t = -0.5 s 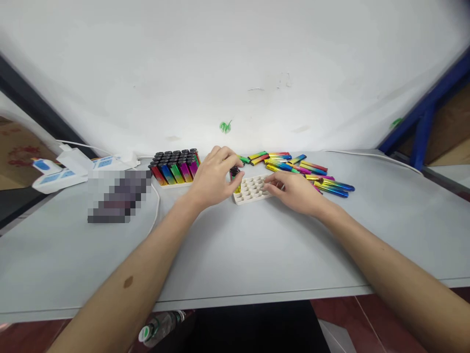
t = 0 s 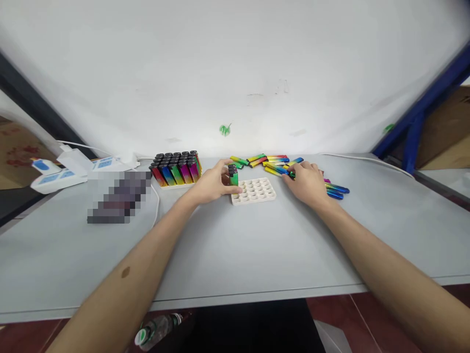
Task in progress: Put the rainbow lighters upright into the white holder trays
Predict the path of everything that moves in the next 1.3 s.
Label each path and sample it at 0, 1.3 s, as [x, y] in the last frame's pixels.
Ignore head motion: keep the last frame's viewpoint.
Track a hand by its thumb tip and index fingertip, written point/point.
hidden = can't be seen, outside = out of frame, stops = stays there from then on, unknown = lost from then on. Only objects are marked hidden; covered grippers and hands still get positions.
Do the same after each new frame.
blue-topped rainbow lighter: [292, 175] [249, 175]
left hand: [243, 191]/[235, 164] [260, 170]/[255, 175]
right hand: [285, 175]/[289, 170] [273, 170]/[272, 177]

